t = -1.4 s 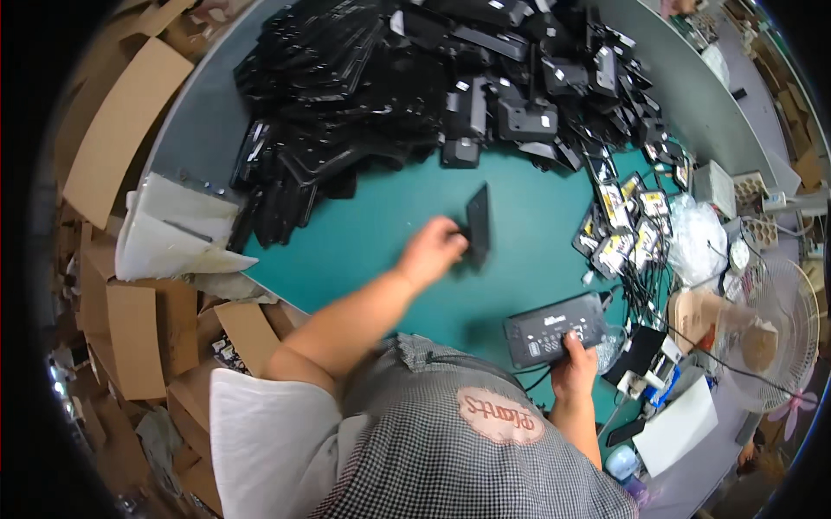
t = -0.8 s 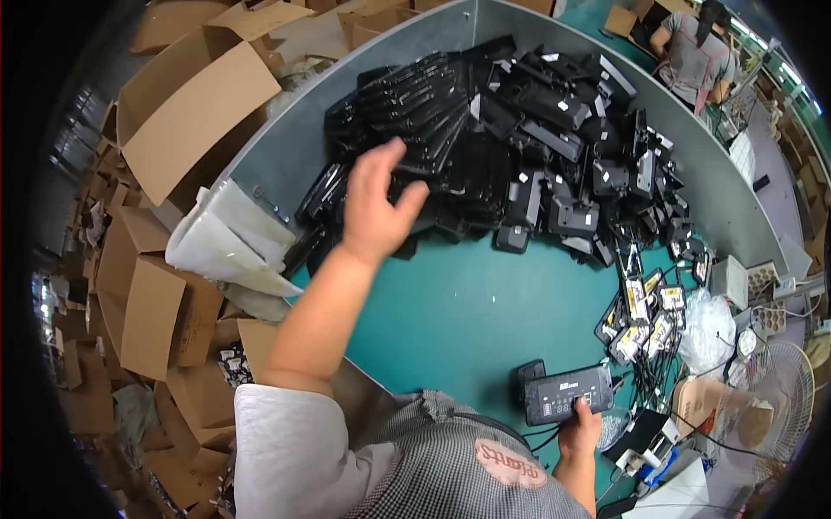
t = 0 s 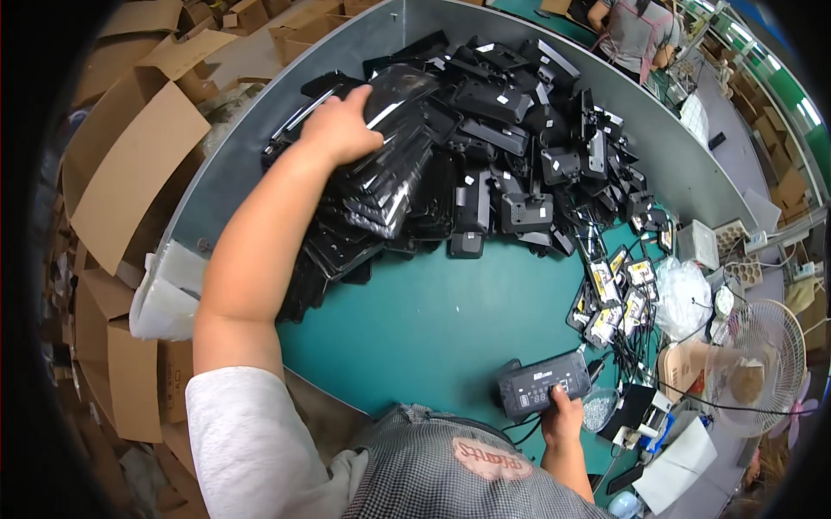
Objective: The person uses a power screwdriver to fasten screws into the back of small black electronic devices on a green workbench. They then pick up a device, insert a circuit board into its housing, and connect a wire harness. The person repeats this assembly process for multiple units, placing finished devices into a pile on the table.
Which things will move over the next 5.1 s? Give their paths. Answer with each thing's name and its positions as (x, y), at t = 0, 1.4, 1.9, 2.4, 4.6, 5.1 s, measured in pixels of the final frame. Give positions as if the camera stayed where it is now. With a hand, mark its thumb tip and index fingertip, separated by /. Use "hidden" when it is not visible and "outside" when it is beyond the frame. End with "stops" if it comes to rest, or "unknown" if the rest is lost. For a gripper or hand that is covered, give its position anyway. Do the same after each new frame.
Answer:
display circuit board with cables: (545, 384) (548, 394) (561, 412) (573, 424) (537, 388) hidden
glossy tinted front cover: (393, 93) (568, 235) (560, 386) (568, 418) (537, 382) (520, 358)
left hand: (371, 138)/(362, 86) (527, 221)/(530, 214) (530, 430)/(548, 364) (540, 454)/(570, 401) (524, 424)/(532, 367) (504, 385)/(502, 338)
right hand: (557, 388)/(560, 372) (557, 398)/(557, 384) (557, 409)/(552, 389) (561, 437)/(559, 421) (537, 404)/(521, 387) (517, 385)/(519, 385)

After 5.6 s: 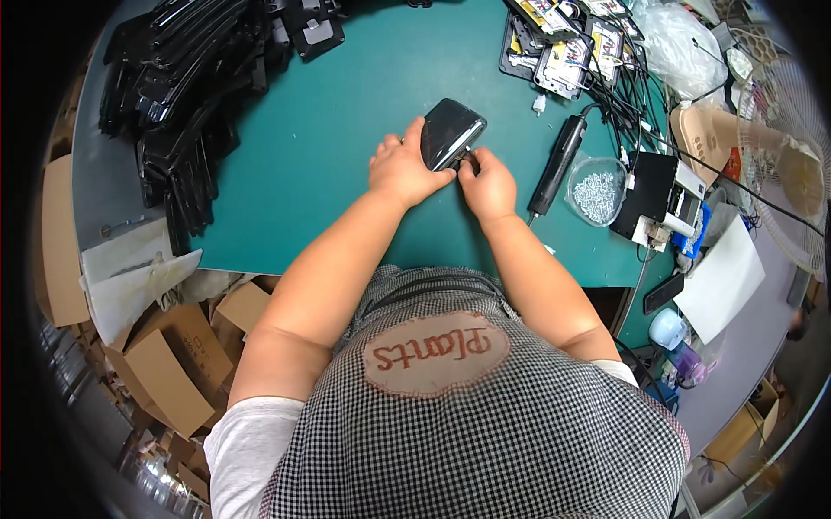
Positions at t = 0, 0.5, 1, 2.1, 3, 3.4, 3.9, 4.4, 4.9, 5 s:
black plastic back housing: hidden hidden (499, 186) (491, 190) (422, 227) (265, 246) (247, 227) (240, 226) stops
glossy tinted front cover: (451, 134) (449, 133) (480, 173) (484, 170) hidden hidden hidden hidden hidden hidden
display circuit board with cables: (565, 66) (565, 66) (565, 66) (565, 66) (565, 66) (565, 66) (565, 66) (562, 62) (589, 0) (607, 37)
left hand: (448, 177)/(413, 119) (448, 174)/(412, 119) (470, 228)/(457, 141) (463, 221)/(446, 197) (422, 231)/(403, 195) (243, 240)/(245, 233) (228, 223)/(207, 223) (273, 219)/(239, 202) (348, 139)/(333, 103) (395, 113)/(367, 61)
right hand: (462, 163)/(470, 159) (463, 159)/(470, 166) (503, 198)/(509, 114) (513, 127)/(521, 141) (429, 226)/(428, 194) (438, 182)/(438, 156) (457, 175)/(458, 157) (546, 66)/(566, 48) (606, 30)/(607, 15) (619, 59)/(616, 35)

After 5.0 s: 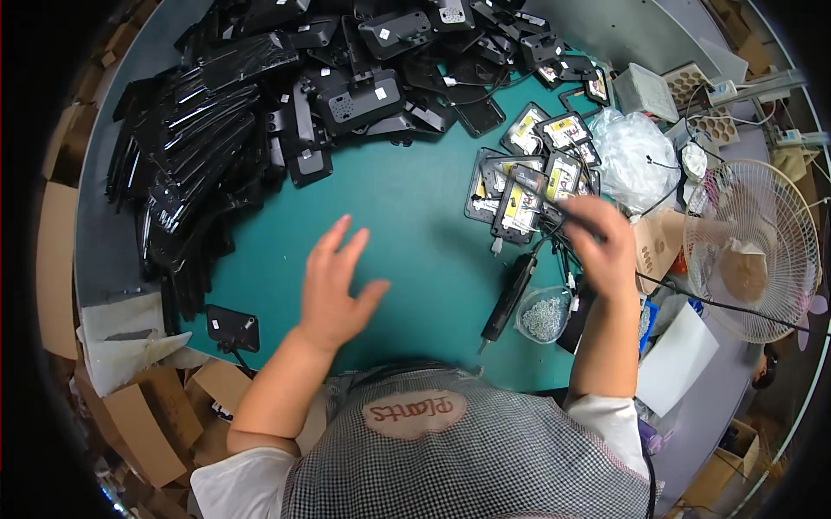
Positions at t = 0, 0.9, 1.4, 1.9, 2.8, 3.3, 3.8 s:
display circuit board with cables: (556, 205) (466, 258) (490, 257) (481, 257) (496, 268) (479, 314) (482, 355)
black plastic back housing: (360, 101) (360, 101) (377, 97) (419, 285) (410, 300) stops
glossy tinted front cover: (249, 61) (249, 61) (249, 61) (249, 61) (304, 54) (423, 303) (441, 358)
left hand: (376, 281)/(356, 239) (323, 170)/(304, 143) (377, 122)/(369, 105) (397, 305)/(408, 281) (286, 62)/(277, 60) (407, 330)/(400, 328) (441, 407)/(438, 344)
right hand: (562, 229)/(563, 207) (482, 273)/(478, 255) (505, 274)/(501, 258) (499, 273)/(493, 251) (508, 282)/(502, 263) (457, 339)/(454, 314) (454, 382)/(445, 361)

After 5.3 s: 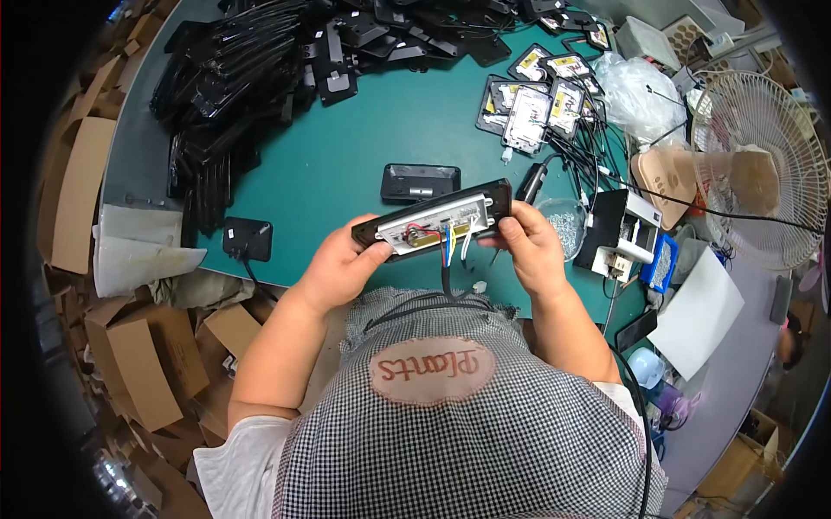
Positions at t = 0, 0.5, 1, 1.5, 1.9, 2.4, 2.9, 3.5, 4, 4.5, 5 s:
display circuit board with cables: (434, 224) (432, 269) (439, 184) hidden hidden hidden hidden hidden hidden hidden hidden
black plastic back housing: (421, 183) (421, 183) (421, 183) hidden hidden hidden (462, 199) (453, 186) (422, 190) (416, 189) (417, 197)
glossy tinted front cover: (431, 208) (430, 263) (438, 170) (433, 176) (431, 175) (432, 183) (447, 194) (453, 170) hidden hidden hidden
left hand: (388, 246)/(398, 227) (405, 311)/(439, 250) (412, 198)/(426, 144) (424, 209)/(404, 160) (425, 208)/(403, 159) (421, 216)/(407, 162) (441, 247)/(435, 176) (432, 202)/(410, 171) (413, 195)/(384, 160) (414, 182)/(373, 146) (416, 179)/(376, 163)
right hand: (502, 217)/(492, 201) (473, 232)/(468, 209) (434, 209)/(436, 211) (439, 209)/(445, 212) (437, 209)/(442, 213) (435, 214)/(443, 228) (458, 201)/(478, 147) (529, 158)/(488, 164) (490, 155)/(463, 172) (478, 164)/(457, 176) (467, 181)/(456, 190)

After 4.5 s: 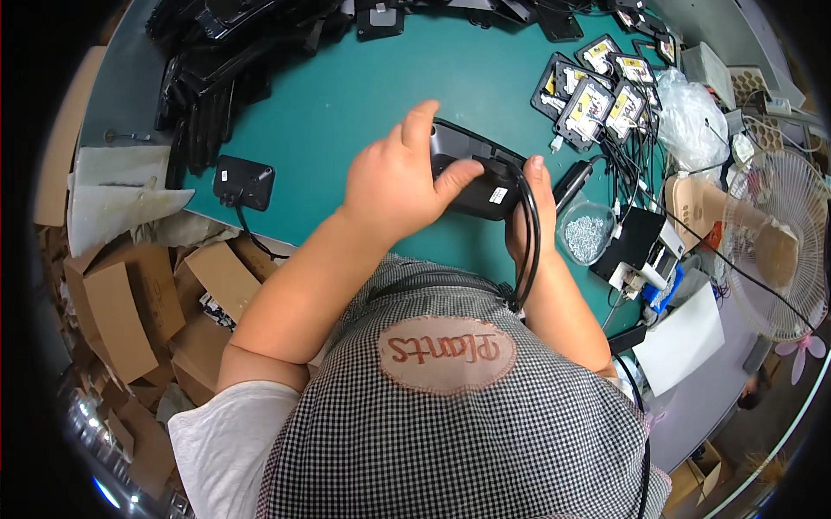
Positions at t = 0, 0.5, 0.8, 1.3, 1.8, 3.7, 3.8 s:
black plastic back housing: (475, 174) (470, 181) (479, 181) (476, 193) (481, 190) (501, 203) (498, 203)
left hand: (478, 168)/(433, 109) (481, 165)/(428, 128) (475, 157)/(446, 117) (477, 180)/(464, 148) (428, 151)/(423, 120) (458, 186)/(458, 163) (459, 191)/(456, 161)
right hand: (541, 157)/(509, 159) (524, 171)/(502, 172) (543, 176)/(515, 169) (536, 174)/(500, 171) (563, 196)/(519, 162) (553, 228)/(547, 176) (554, 224)/(545, 175)

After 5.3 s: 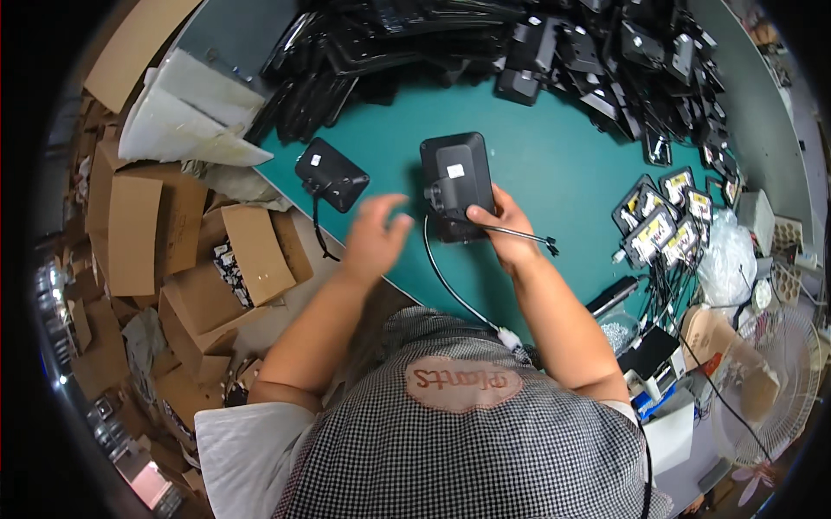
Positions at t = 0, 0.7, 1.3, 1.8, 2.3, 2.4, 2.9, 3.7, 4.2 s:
black plastic back housing: (457, 186) (362, 144) (349, 181) (349, 181) (349, 181) (349, 181) (349, 181) (349, 181) hidden
display circuit board with cables: (651, 236) (651, 236) (651, 236) (675, 246) (656, 301) (652, 333) (632, 303) (628, 301) (626, 287)
display circuit board with cables: (648, 206) (648, 206) (648, 206) (641, 217) (607, 231) (608, 230) (591, 225) (591, 225) hidden
glossy tinted front cover: hidden hidden hidden hidden hidden hidden hidden outside (603, 249)
left hand: (404, 219)/(397, 197) (342, 213)/(328, 182) (440, 205)/(445, 180) (523, 210)/(536, 191) (625, 290)/(643, 257) (614, 302)/(624, 269) (554, 60)/(554, 32) outside (610, 193)/(609, 196)
right hand: (466, 210)/(468, 180) (382, 157)/(388, 134) (620, 195)/(633, 189) (669, 264)/(678, 252) (653, 339)/(672, 321) (653, 373)/(674, 333) (627, 323)/(639, 287) (629, 322)/(641, 299) (608, 291)/(609, 262)

